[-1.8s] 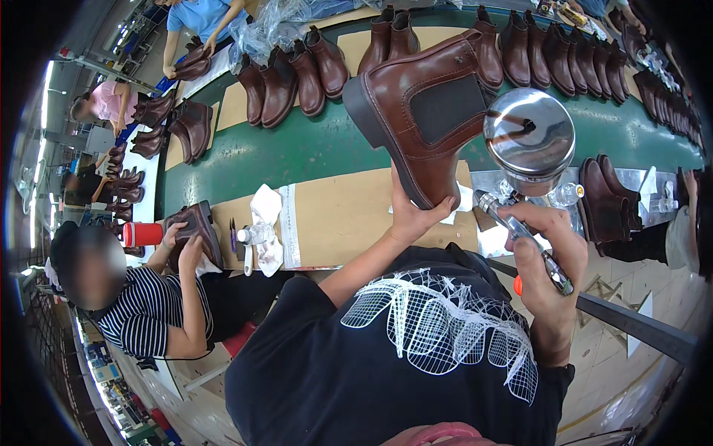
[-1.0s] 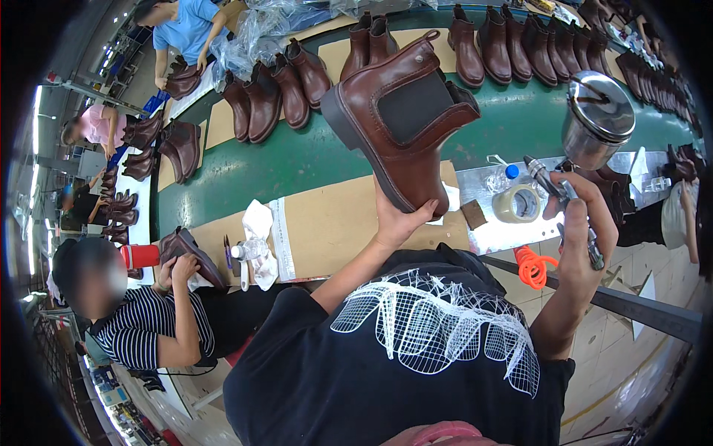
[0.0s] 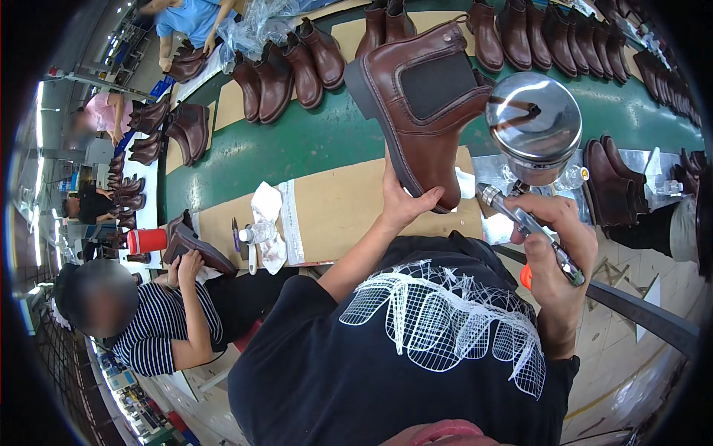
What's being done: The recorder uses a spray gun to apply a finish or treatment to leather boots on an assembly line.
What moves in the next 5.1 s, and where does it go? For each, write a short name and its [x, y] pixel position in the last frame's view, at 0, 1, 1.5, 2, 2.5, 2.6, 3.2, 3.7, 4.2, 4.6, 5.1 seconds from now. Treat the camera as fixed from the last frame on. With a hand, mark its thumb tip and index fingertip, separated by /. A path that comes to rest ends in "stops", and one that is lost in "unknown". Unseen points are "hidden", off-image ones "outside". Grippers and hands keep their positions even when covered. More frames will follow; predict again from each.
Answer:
metal spray gun with cup: [530, 184] [583, 174] [566, 184] [562, 193] [567, 170] [573, 171] [607, 163] [598, 160] [590, 156] [610, 169] [623, 194]
brown leather ankle boot: [423, 111] [433, 142] [431, 140] [432, 130] [445, 123] [448, 119] [450, 33] [471, 35] stops
brown leather ankle boot: [400, 22] [400, 22] [400, 22] [400, 22] [400, 22] [400, 22] [400, 22] [400, 22] outside outside [440, 114]
left hand: [442, 190]/[405, 136] [379, 156]/[428, 149] [375, 150]/[438, 149] [378, 149]/[435, 149] [391, 140]/[445, 137] [392, 139]/[444, 136] [428, 51]/[454, 54] [428, 79]/[430, 94] [422, 56]/[424, 64] [404, 61]/[424, 61] [404, 143]/[456, 129]
right hand: [514, 240]/[516, 210] [578, 223]/[565, 193] [559, 236]/[552, 208] [554, 233]/[544, 216] [565, 217]/[553, 198] [568, 210]/[556, 195] [593, 196]/[595, 165] [591, 193]/[589, 161] [583, 192]/[575, 165] [601, 202]/[592, 175] [607, 234]/[602, 194]

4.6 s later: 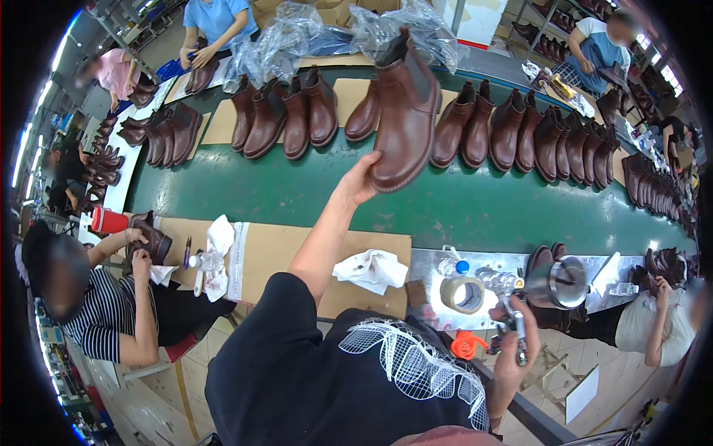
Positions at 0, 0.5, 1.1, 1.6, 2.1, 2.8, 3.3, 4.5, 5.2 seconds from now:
metal spray gun with cup: [533, 299] [523, 336] [438, 360] [459, 355] [448, 364] [416, 339] [379, 330] [424, 348] [397, 351]
brown leather ankle boot: [403, 115] [358, 245] [331, 254] [323, 255] [325, 231] [324, 224] [323, 223] [305, 273] [305, 269]
left hand: [374, 147]/[395, 147] [338, 241]/[394, 232] [326, 273]/[359, 244] [326, 281]/[353, 241] [358, 279]/[332, 235] [361, 275]/[335, 237] [362, 272]/[335, 231] [303, 245]/[346, 259] [296, 236]/[337, 256]
right hand: [510, 329]/[513, 300] [492, 367]/[504, 329] [393, 396]/[414, 356] [431, 381]/[440, 352] [407, 405]/[429, 353] [377, 373]/[394, 344] [355, 370]/[364, 346] [387, 395]/[410, 343] [360, 389]/[380, 361]

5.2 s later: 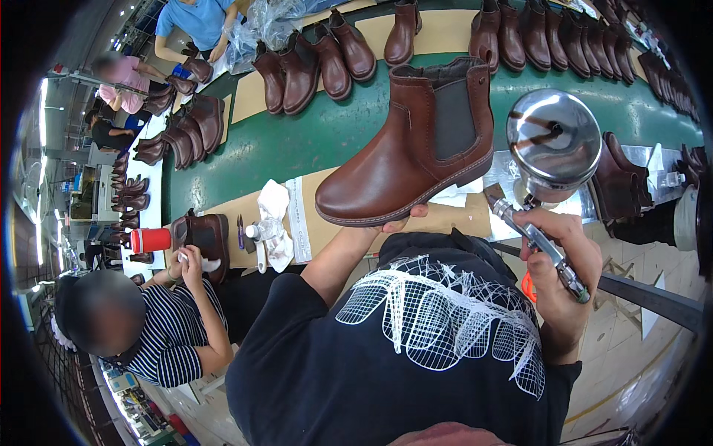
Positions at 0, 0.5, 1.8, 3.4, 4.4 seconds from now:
metal spray gun with cup: [546, 195] [562, 203] [564, 177] [571, 156] [598, 145]
brown leather ankle boot: [412, 147] [410, 150] [397, 138] [436, 117] [456, 39]
left hand: [372, 150]/[425, 155] [369, 146]/[433, 157] [365, 148]/[421, 145] [402, 129]/[442, 118] [447, 67]/[462, 79]
right hand: [523, 258]/[526, 223] [540, 252]/[541, 225] [550, 223]/[543, 195] [565, 201]/[554, 181] [602, 159]/[586, 162]

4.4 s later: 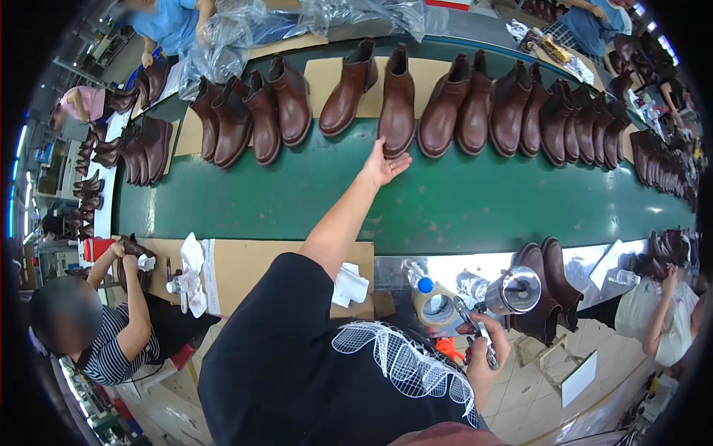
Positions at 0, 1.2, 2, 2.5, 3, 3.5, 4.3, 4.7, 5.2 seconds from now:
metal spray gun with cup: [496, 307] [460, 334] [375, 418] [352, 422] [332, 418] [321, 412] [348, 406] [366, 416] [389, 424]
brown leather ankle boot: [397, 106] [323, 185] stops
brown leather ankle boot: [349, 90] [314, 89] [322, 236] [315, 239] [317, 238] [310, 237] [304, 244] stops
left hand: [382, 136]/[399, 148] [249, 149]/[307, 124] [334, 312]/[333, 272] [331, 314]/[330, 277] [331, 317]/[332, 287] [326, 316]/[326, 286] [318, 325]/[319, 285] [316, 328]/[319, 281] [306, 324]/[314, 280]
right hand: [484, 333]/[475, 316] [439, 366]/[438, 340] [346, 427]/[354, 408] [325, 432]/[338, 410] [305, 431]/[318, 410] [296, 428]/[307, 408] [323, 419]/[332, 402] [338, 425]/[347, 408] [359, 430]/[368, 410]

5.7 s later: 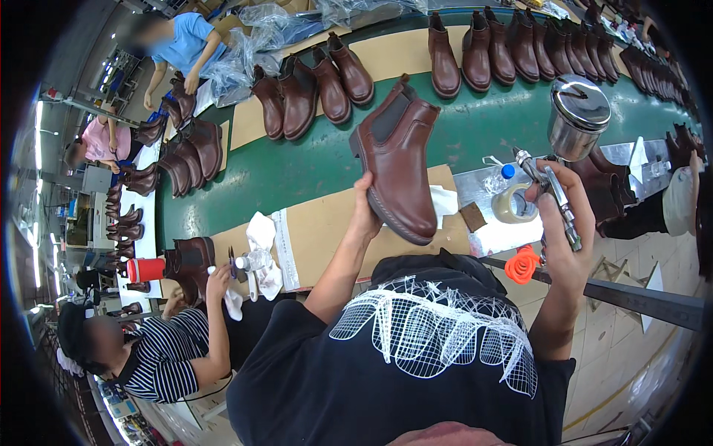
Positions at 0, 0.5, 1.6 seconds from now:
metal spray gun with cup: [565, 159] [525, 155] [535, 181]
brown leather ankle boot: [398, 162] [395, 180] [397, 173]
left hand: [369, 171]/[394, 166] [362, 177]/[402, 174] [369, 183]/[413, 175]
right hand: [547, 192]/[541, 168] [510, 204]/[510, 178] [515, 229]/[516, 204]

